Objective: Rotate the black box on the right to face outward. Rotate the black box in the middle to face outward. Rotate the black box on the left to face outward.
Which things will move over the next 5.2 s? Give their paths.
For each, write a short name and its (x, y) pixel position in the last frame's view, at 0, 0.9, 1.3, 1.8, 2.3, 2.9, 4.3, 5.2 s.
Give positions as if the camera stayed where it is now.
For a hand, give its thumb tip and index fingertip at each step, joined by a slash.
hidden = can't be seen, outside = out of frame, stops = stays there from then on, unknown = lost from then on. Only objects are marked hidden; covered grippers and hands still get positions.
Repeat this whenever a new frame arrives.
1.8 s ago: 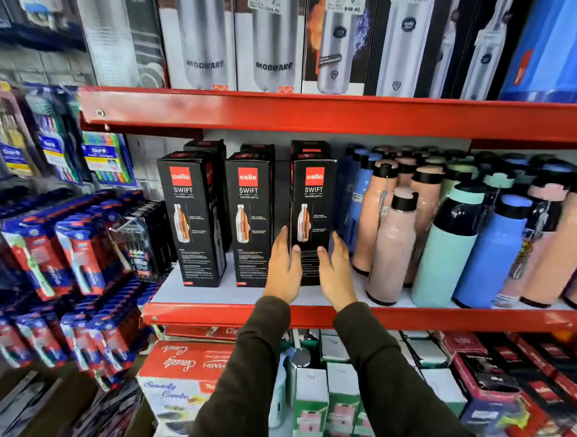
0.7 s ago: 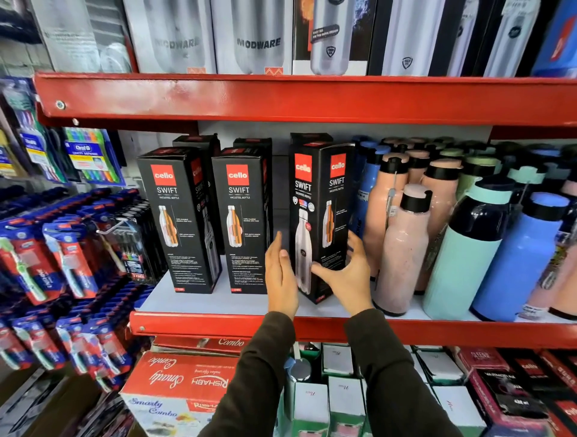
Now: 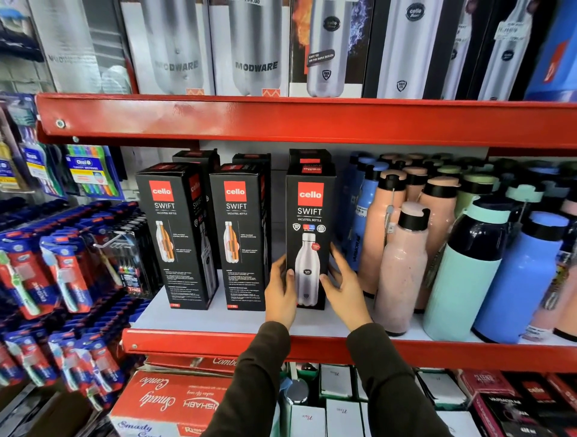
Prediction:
black Cello Swift bottle box: (241, 238) (241, 238) (242, 235) (246, 226) (249, 230) (250, 235) (240, 237) (240, 237)
left hand: (291, 271)/(288, 256) (253, 272)/(248, 248) (222, 270)/(219, 258) (206, 265)/(226, 263) (217, 265)/(218, 251) (223, 273)/(223, 257) (150, 255)/(162, 249) (141, 262)/(147, 250)
right hand: (324, 279)/(329, 244) (306, 267)/(307, 253) (255, 290)/(261, 259) (226, 286)/(266, 250) (232, 285)/(268, 241) (258, 282)/(265, 246) (193, 288)/(202, 259) (155, 284)/(188, 249)

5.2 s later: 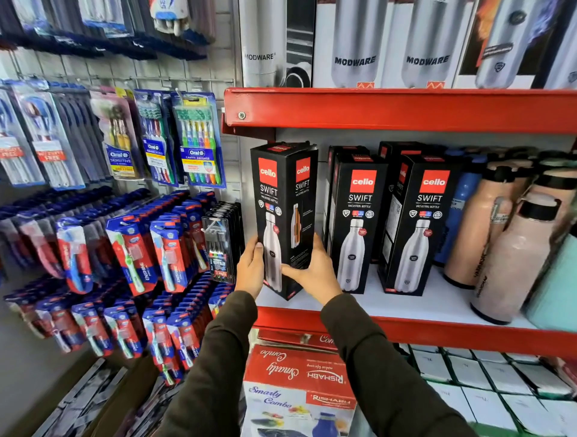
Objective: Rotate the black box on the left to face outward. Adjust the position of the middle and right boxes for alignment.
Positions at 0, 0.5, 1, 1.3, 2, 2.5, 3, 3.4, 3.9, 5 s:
black Cello Swift bottle box: (355, 224) (355, 224) (355, 224) (355, 224) (355, 224) (355, 224) (353, 223) (352, 228) (359, 237) (358, 238)
black Cello Swift bottle box: (284, 220) (286, 221) (286, 223) (287, 227) (286, 234) stops
left hand: (259, 245)/(257, 235) (268, 249)/(269, 236) (269, 250)/(268, 240) (268, 254)/(267, 249) (265, 268)/(267, 260) (298, 274)/(296, 253) (334, 254)/(327, 245) (334, 262)/(329, 255) (338, 276)/(331, 269) (417, 262)/(400, 242)
right hand: (279, 266)/(301, 235) (297, 261)/(308, 226) (299, 256)/(306, 236) (300, 258)/(308, 241) (301, 276)/(307, 257) (357, 265)/(366, 248) (366, 259)/(371, 250) (367, 265)/(369, 257) (375, 283)/(374, 268) (433, 261)/(437, 247)

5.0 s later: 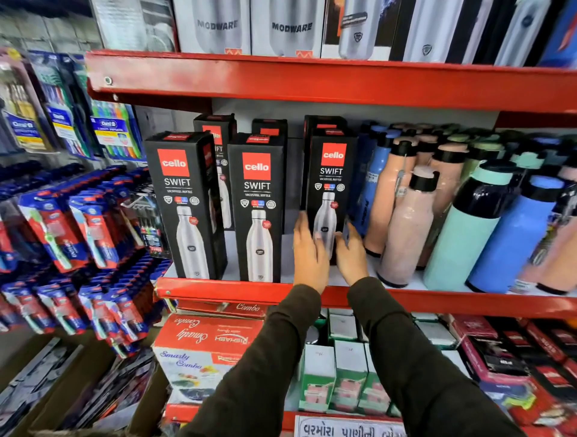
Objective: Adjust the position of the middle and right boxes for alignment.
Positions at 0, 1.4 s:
black Cello Swift bottle box: (327, 196) (331, 212)
left hand: (316, 232)/(305, 213) (305, 257)/(304, 252)
right hand: (339, 232)/(346, 218) (346, 260)/(344, 250)

